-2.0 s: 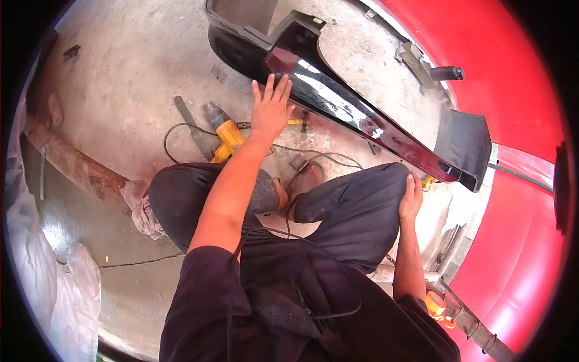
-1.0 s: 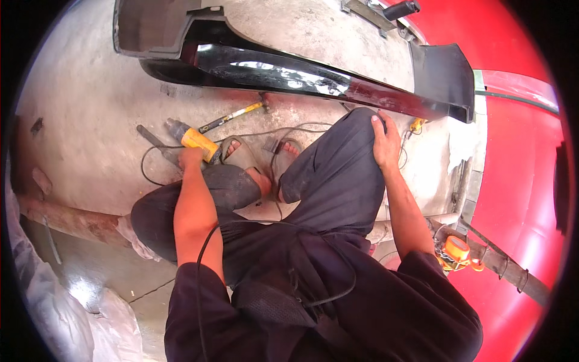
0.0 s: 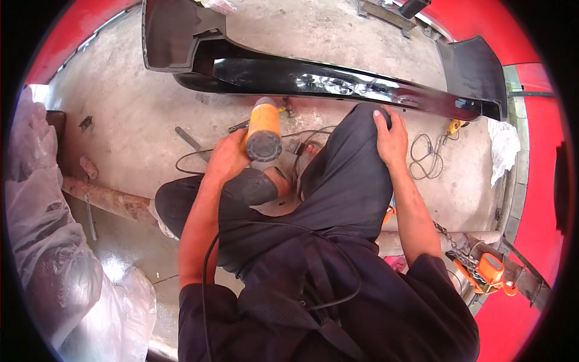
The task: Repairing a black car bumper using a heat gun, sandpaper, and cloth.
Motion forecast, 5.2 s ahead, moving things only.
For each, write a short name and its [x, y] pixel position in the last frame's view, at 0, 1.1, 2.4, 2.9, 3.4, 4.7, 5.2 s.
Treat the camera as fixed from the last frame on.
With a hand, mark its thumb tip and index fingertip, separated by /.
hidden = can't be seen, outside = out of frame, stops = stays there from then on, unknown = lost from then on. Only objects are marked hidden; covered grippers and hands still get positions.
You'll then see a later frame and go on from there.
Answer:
yellow heat gun: [264, 127] [268, 74] [264, 76] [269, 77] [275, 76] [309, 89] [294, 86]
left hand: [253, 149]/[245, 133] [276, 95]/[267, 92] [271, 97]/[260, 92] [275, 98]/[263, 94] [281, 97]/[270, 93] [307, 111]/[291, 99] [292, 109]/[277, 100]

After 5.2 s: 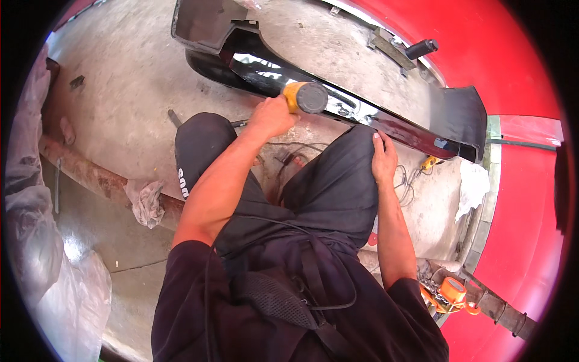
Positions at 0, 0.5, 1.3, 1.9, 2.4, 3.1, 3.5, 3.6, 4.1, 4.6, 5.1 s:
yellow heat gun: [300, 97] [300, 95] [304, 103] [287, 87] [282, 85] [282, 84] [284, 83] [287, 84] [293, 87] [298, 91] [297, 90]
left hand: [297, 118]/[283, 106] [298, 117]/[284, 104] [300, 124]/[286, 109] [288, 109]/[272, 99] [282, 106]/[268, 95] [284, 105]/[269, 97] [287, 105]/[272, 98] [291, 105]/[275, 101] [298, 109]/[282, 102] stops

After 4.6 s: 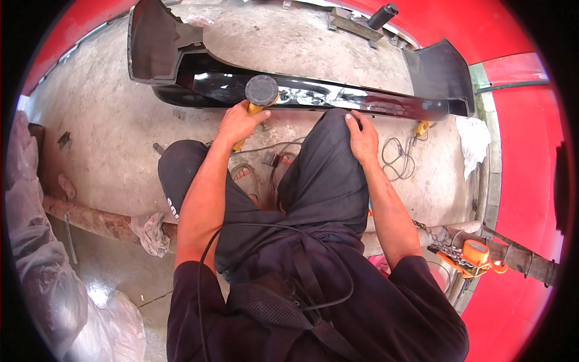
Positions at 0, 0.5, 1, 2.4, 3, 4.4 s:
yellow heat gun: [262, 94] [261, 94] [242, 90] [291, 76] [274, 85] [301, 87]
left hand: [271, 113]/[255, 110] [268, 113]/[254, 109] [253, 108]/[239, 108] [299, 160]/[291, 149] [304, 154]/[298, 148] [302, 150]/[295, 146]
right hand: [349, 116]/[354, 112] [349, 116]/[355, 112] [323, 125]/[333, 112] [293, 69]/[303, 84] [278, 78]/[288, 92] [301, 83]/[313, 97]

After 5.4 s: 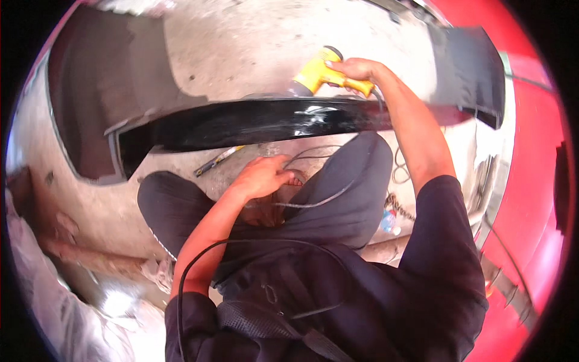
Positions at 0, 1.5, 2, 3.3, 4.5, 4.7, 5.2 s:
yellow heat gun: [317, 72] [222, 175] [218, 178] [254, 171] [260, 171] [274, 174] [256, 168]
left hand: [293, 176]/[289, 159] [241, 212]/[235, 203] [238, 218]/[232, 208] [259, 209]/[241, 181] [261, 205]/[240, 178] [273, 211]/[258, 181] [259, 208]/[245, 182]
right hand: [323, 62]/[333, 85] [371, 171]/[375, 172] [370, 171]/[369, 173] [378, 202]/[385, 191] unknown

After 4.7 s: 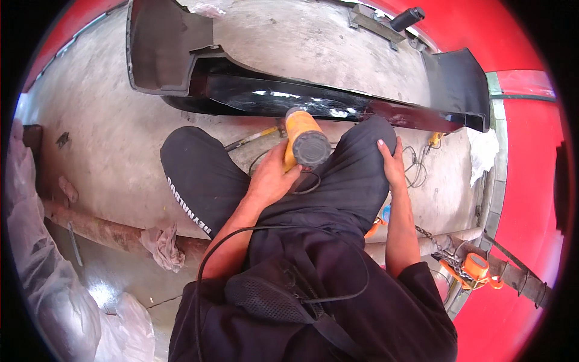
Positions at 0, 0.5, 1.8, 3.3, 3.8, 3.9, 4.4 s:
yellow heat gun: [303, 134] [289, 128] [273, 106] [373, 142] [278, 131] [279, 141] [299, 134]
left hand: [299, 167]/[288, 142] [287, 163]/[276, 143] [276, 155]/[274, 140] [350, 190]/[346, 154] [270, 173]/[260, 145] [272, 175]/[259, 148] [292, 167]/[279, 140]
right hand: [380, 142]/[397, 139] [379, 138]/[396, 138] [387, 154]/[375, 151] [400, 147]/[376, 134] [368, 119]/[383, 105] [369, 117]/[383, 104] [369, 137]/[393, 124]

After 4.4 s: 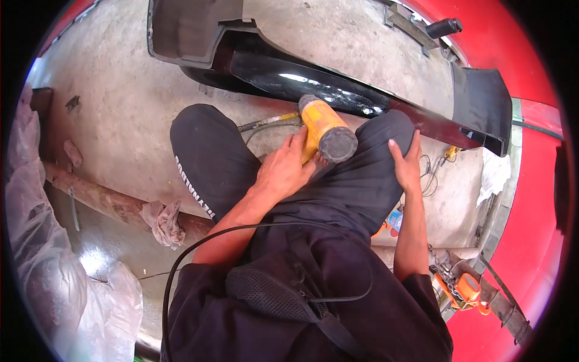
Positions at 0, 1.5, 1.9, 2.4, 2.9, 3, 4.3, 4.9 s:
left hand: [311, 159]/[301, 128] [314, 156]/[302, 127] [317, 157]/[303, 126] [312, 151]/[297, 123] [316, 149]/[297, 122] [320, 152]/[301, 124] stops
right hand: [392, 140]/[417, 131] [400, 119]/[414, 119] [402, 119]/[415, 119] unknown

